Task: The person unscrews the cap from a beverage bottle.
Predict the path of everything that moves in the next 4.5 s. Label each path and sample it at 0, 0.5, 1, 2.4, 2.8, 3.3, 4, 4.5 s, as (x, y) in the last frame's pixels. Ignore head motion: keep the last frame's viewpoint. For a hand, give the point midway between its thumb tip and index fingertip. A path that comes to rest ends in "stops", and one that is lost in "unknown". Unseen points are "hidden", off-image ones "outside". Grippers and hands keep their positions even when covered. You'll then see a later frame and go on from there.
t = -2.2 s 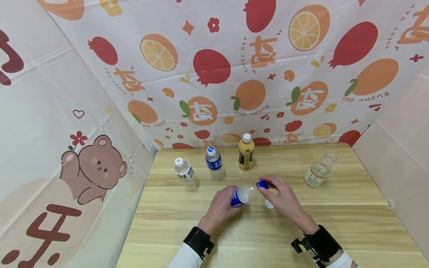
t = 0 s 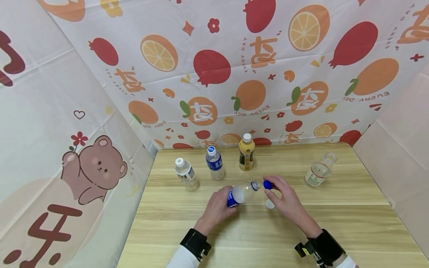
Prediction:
clear Pepsi bottle with blue label: (236, 197) (233, 196) (234, 196) (235, 197) (238, 195) (245, 195) (247, 194) (268, 175)
blue bottle cap: (268, 185) (264, 194) (258, 201) (257, 205) stops
left hand: (234, 202) (231, 201) (231, 201) (233, 202) (238, 201) (246, 200) (246, 197) (234, 198)
right hand: (264, 187) (261, 197) (256, 207) (254, 205) (258, 187) (253, 191) (253, 190) (276, 171)

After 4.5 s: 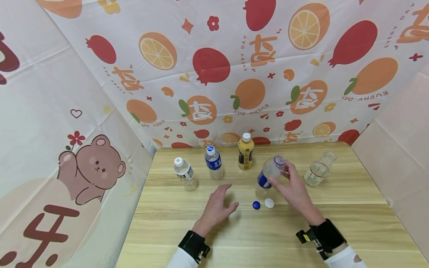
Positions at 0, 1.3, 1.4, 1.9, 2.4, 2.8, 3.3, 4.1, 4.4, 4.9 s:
clear Pepsi bottle with blue label: (268, 175) (284, 162) stops
yellow juice bottle with black label: (245, 153) (245, 153) (245, 153) (245, 153) (245, 153) (245, 153) (245, 153) (245, 153) (246, 155) (255, 168)
white juice bottle cap: (246, 136) (246, 136) (246, 136) (246, 136) (246, 136) (246, 136) (246, 136) (246, 137) (249, 139) (263, 152)
right hand: (275, 171) (290, 157) (290, 157) (297, 168) (274, 172) (261, 157) (252, 147) (246, 145) (248, 146) (260, 161)

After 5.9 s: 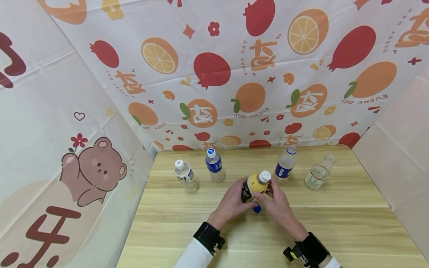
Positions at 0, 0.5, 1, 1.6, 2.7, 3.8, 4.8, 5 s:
yellow juice bottle with black label: (251, 189) (248, 188) (240, 193) (241, 196) (240, 200) (240, 202) (241, 196) (242, 197)
white juice bottle cap: (265, 176) (262, 177) (257, 183) (257, 187) (256, 190) (255, 191) (258, 185) (259, 187)
left hand: (253, 193) (248, 193) (238, 198) (238, 203) (239, 208) (240, 211) (238, 204) (239, 205)
right hand: (259, 186) (258, 186) (258, 184) (253, 189) (254, 193) (253, 194) (255, 188) (256, 190)

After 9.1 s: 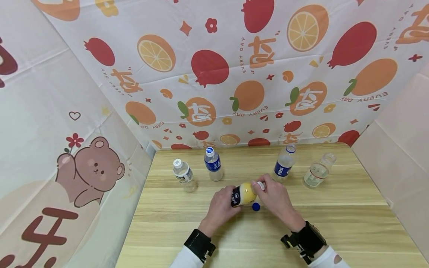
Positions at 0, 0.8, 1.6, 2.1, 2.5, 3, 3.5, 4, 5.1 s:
left hand: (237, 201) (236, 203) (238, 205) (238, 201) (238, 203) (239, 206) stops

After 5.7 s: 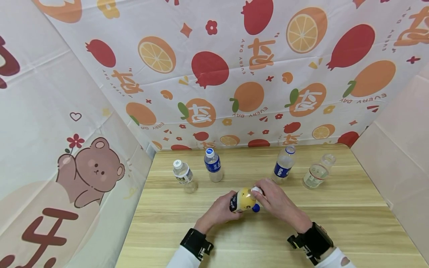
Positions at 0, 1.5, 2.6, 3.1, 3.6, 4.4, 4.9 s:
white juice bottle cap: (257, 191) (257, 190) (257, 190) (258, 190) (258, 191) (263, 189) (278, 197)
left hand: (241, 211) (239, 209) (237, 207) (237, 207) (237, 208) (233, 207) (232, 206)
right hand: (252, 194) (253, 192) (254, 191) (253, 193) (254, 192) (261, 192) (276, 201)

